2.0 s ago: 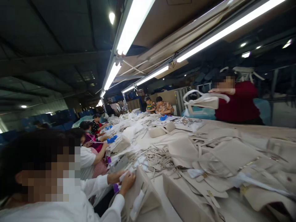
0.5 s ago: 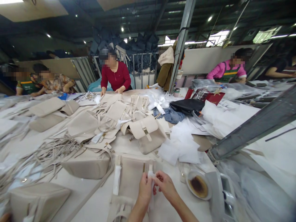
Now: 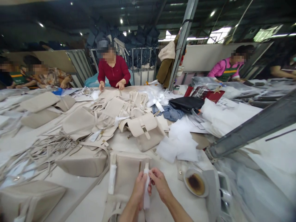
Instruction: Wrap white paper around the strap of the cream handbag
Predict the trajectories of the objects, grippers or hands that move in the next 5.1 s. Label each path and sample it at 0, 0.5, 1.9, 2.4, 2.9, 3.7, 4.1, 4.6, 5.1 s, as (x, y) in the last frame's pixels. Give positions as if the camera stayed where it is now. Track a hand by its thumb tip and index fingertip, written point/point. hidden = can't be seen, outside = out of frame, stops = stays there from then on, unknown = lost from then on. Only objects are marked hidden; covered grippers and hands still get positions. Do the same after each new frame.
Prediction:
white wrapping paper: (147, 187) (147, 189) (147, 185) (146, 183) (148, 189) (148, 192) (147, 193) stops
left hand: (149, 171)/(149, 176) (150, 173)/(148, 176) (149, 174)/(149, 174) (148, 174)/(149, 175) (149, 174)/(146, 179) (146, 174)/(148, 178) (146, 178)/(148, 182) (146, 180)/(143, 182) (149, 190)/(147, 182)
right hand: (150, 172)/(152, 177) (151, 171)/(153, 173) (238, 212)/(234, 217) outside (151, 177)/(153, 182) (152, 178)/(151, 178) (148, 178)/(150, 178) (149, 179)/(148, 177) (145, 174)/(145, 176)

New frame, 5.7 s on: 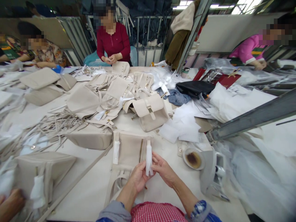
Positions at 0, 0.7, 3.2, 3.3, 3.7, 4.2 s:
left hand: (148, 161)/(151, 161) (150, 162)/(152, 163) (150, 167)/(149, 168) (150, 168)/(149, 168) (150, 171)/(150, 168) (149, 166)/(149, 172)
right hand: (151, 167)/(149, 152) (150, 165)/(145, 158) unknown

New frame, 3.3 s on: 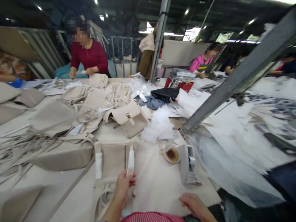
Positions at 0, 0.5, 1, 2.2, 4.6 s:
cream handbag with long straps: (113, 168) (113, 168) (113, 168) (113, 172) (50, 81)
left hand: (133, 172)/(132, 173) (133, 175)/(133, 172) (131, 170)/(132, 176) (129, 176)/(123, 172) (97, 135)/(99, 134)

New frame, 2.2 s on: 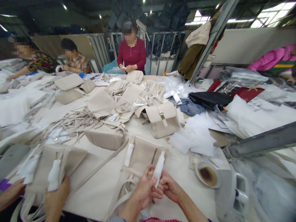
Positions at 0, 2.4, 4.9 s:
cream handbag with long straps: (141, 164) (121, 72) (121, 72)
cream handbag with flap and gold clasp: (163, 119) (163, 119) (132, 155)
left hand: (156, 175)/(149, 168) (134, 125)/(134, 125) (105, 143)/(106, 138)

